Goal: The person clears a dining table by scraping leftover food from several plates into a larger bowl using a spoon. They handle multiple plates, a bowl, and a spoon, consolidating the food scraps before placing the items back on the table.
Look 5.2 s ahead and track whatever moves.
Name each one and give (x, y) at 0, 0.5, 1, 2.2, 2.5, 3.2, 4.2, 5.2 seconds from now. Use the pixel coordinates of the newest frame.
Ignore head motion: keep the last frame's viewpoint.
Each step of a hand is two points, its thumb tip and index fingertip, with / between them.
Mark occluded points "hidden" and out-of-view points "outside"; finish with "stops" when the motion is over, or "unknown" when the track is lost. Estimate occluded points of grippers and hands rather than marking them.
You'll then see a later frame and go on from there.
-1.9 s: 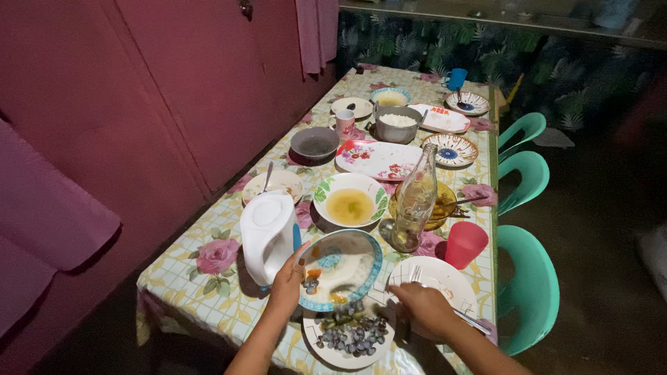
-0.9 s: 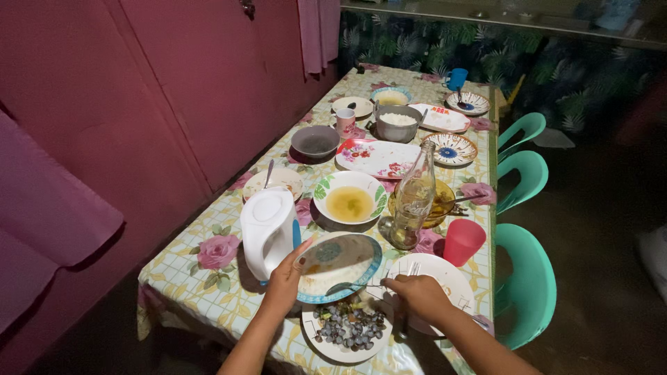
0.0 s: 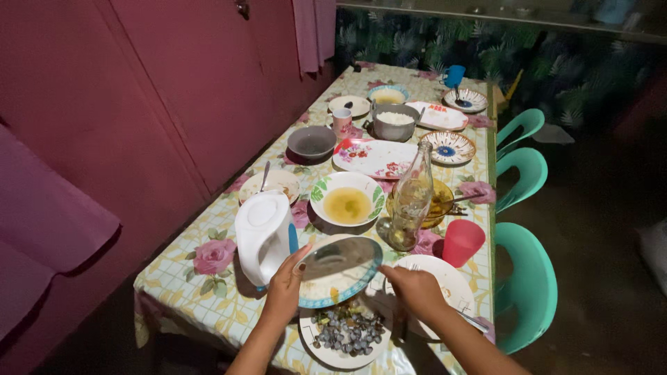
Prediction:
blue-rimmed plate: (337, 271) (340, 265) (249, 277) (220, 235) stops
white plastic pitcher: (265, 236) (265, 236) (265, 236) (247, 227) (240, 220) (198, 256) hidden hidden
metal spoon: (349, 265) (373, 294) (371, 295) (361, 301) (361, 301) hidden hidden hidden
left hand: (302, 265)/(308, 246) (307, 260)/(312, 242) (209, 286)/(211, 277) (266, 280)/(267, 275) (284, 278)/(285, 273) (258, 293)/(257, 281) outside unknown
right hand: (398, 286)/(381, 269) (401, 294)/(385, 283) (404, 303)/(403, 303) (394, 325)/(402, 321) (370, 307)/(375, 303) (280, 266)/(280, 240) outside unknown

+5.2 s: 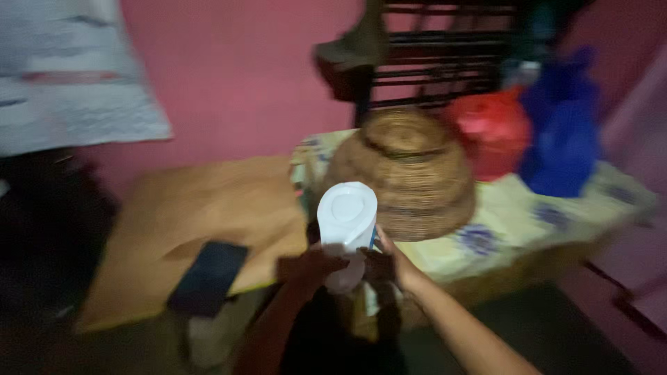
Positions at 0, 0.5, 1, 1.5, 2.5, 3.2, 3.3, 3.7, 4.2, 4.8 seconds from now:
white plastic pitcher: (347, 229) (213, 235) (175, 205) (186, 203) (226, 219) hidden hidden hidden hidden hidden
left hand: (348, 264)/(349, 251) (217, 268)/(216, 251) (175, 233)/(175, 217) (183, 228)/(187, 215) (239, 251)/(224, 240) (400, 340)/(395, 304) (443, 364)/(440, 323) outside outside outside
right hand: (381, 234)/(373, 227) (235, 246)/(231, 235) (169, 220)/(182, 210) (228, 209)/(256, 199) (270, 254)/(307, 258) outside outside outside unknown

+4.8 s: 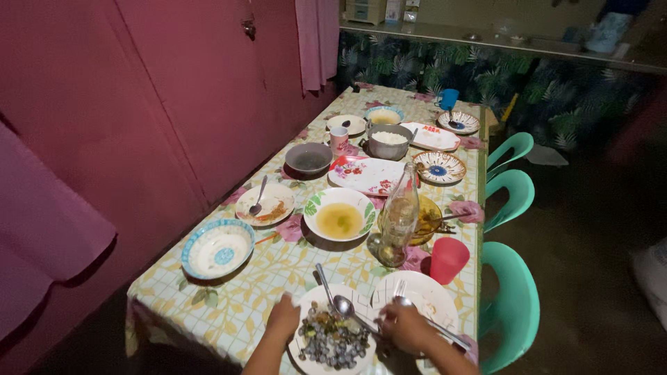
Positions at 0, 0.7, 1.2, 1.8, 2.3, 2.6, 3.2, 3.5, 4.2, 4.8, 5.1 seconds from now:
blue-rimmed plate: (218, 249) (218, 249) (215, 244) (208, 237) stops
white plate of shells and scraps: (332, 332) (289, 280) (289, 273) (258, 264) stops
cream shallow plate: (265, 204) (265, 204) (265, 204) (267, 209) (272, 217) (269, 199) (250, 235) (268, 244) (339, 289) (333, 304) (306, 298)
metal spoon: (258, 198) (258, 198) (258, 198) (258, 198) (258, 198) (256, 188) (249, 227) (265, 234) (339, 282) (334, 305) (305, 300)
metal spoon and fork: (422, 318) (422, 318) (422, 318) (422, 318) (422, 318) (422, 318) (422, 318) (422, 318) (422, 318) (411, 316) (392, 277)
left hand: (300, 307)/(292, 297) (272, 279)/(268, 285) (224, 252)/(225, 250) (242, 210)/(240, 204) (253, 224)/(258, 220) (248, 214)/(251, 205) (218, 244)/(224, 238) (234, 246)/(241, 239) (303, 283)/(308, 273) (296, 309)/(306, 292) (274, 309)/(281, 291)
right hand: (382, 323)/(384, 318) (330, 286)/(335, 277) (341, 291)/(344, 281) (325, 293)/(330, 286) (322, 298)/(329, 298) (321, 285)/(323, 284) (329, 277)/(327, 280) (329, 259)/(335, 246) (379, 336)/(383, 337) (426, 337)/(435, 336) (400, 300)/(409, 301)

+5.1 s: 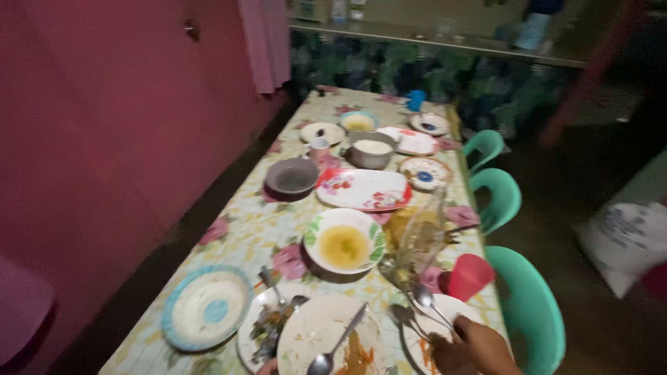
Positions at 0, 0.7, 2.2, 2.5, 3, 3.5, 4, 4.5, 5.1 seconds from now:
cream shallow plate: (331, 342) (176, 334) (411, 313) (410, 304) (408, 325) (414, 333) (412, 324) (403, 319) (407, 321)
metal spoon: (336, 346) (179, 324) (449, 311) (426, 334) (439, 360) (437, 349) (443, 340) (465, 340) (462, 352)
metal spoon and fork: (434, 307) (245, 299) (223, 303) stops
left hand: (298, 362)/(299, 337) outside/(135, 370) (367, 315)/(368, 298) (368, 308)/(367, 292) (368, 326)/(368, 310) (376, 332)/(377, 318) (375, 325)/(376, 312) (369, 322)/(366, 306) (371, 326)/(369, 310)
right hand: (445, 331)/(453, 329) (262, 303)/(265, 298) (481, 344)/(480, 337) (466, 369)/(463, 363) outside outside outside outside outside

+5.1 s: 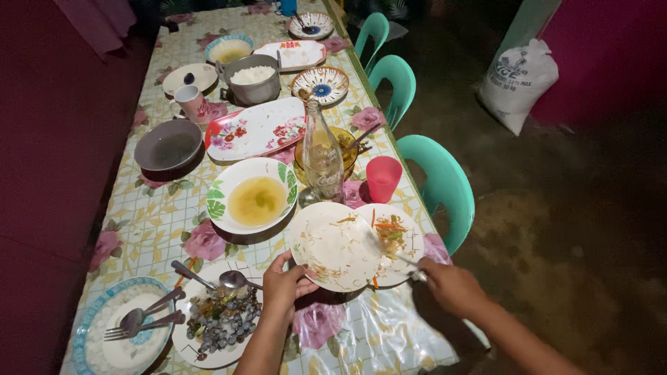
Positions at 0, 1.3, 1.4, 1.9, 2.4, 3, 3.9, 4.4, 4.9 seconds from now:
cream shallow plate: (335, 247) (340, 252) (339, 251) (347, 254) (341, 250) (338, 246) (335, 247) (343, 249) (342, 243)
metal spoon: (391, 251) (358, 263) (354, 278) (366, 247) (374, 260) (368, 279) (357, 281) (359, 279) (372, 289)
left hand: (303, 267)/(299, 252) (306, 272)/(303, 254) (306, 272)/(302, 254) (314, 269)/(310, 251) (313, 269)/(307, 249) (312, 267)/(305, 246) (307, 269)/(300, 249) (314, 274)/(303, 255) (317, 272)/(304, 254)
right hand: (426, 277)/(421, 270) (400, 284)/(395, 276) (397, 298)/(397, 292) (394, 278)/(397, 268) (401, 293)/(403, 288) (395, 306)/(394, 308) (399, 304)/(394, 296) (401, 296)/(400, 295) (423, 307)/(413, 300)

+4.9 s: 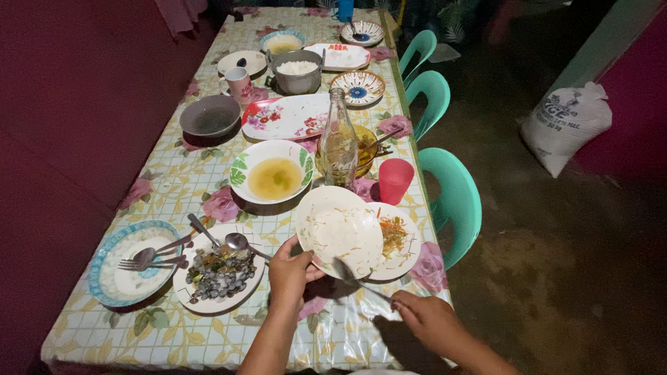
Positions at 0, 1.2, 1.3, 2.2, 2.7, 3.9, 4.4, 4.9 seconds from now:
cream shallow plate: (339, 232) (183, 201) (193, 196) (198, 188) stops
metal spoon: (359, 281) (389, 238) (378, 239) (365, 232) (365, 232) (365, 232) (365, 232) hidden
glass Coca-Cola bottle: (338, 144) (338, 144) (338, 144) (340, 149) (230, 79) (154, 132) (146, 120) (146, 120)
amber glass bowl: (349, 151) (349, 151) (349, 151) (350, 147) (350, 158) (322, 228) (313, 219) (326, 232)
large metal serving spoon: (381, 140) (381, 140) (381, 140) (381, 140) (363, 143) (327, 210) (315, 198) (328, 207)
left hand: (309, 252)/(302, 236) (162, 218)/(157, 211) (171, 217)/(169, 210) (358, 126)/(350, 120) (197, 47)/(192, 47) (146, 93)/(119, 87) (261, 195)/(262, 186) (292, 222)/(303, 220)
right hand: (404, 311)/(397, 304) (409, 270)/(414, 269) (401, 271)/(408, 265) (370, 162)/(367, 162) (364, 166)/(364, 163) (345, 252)/(359, 239) (338, 248)/(349, 227) (363, 232)/(383, 209)

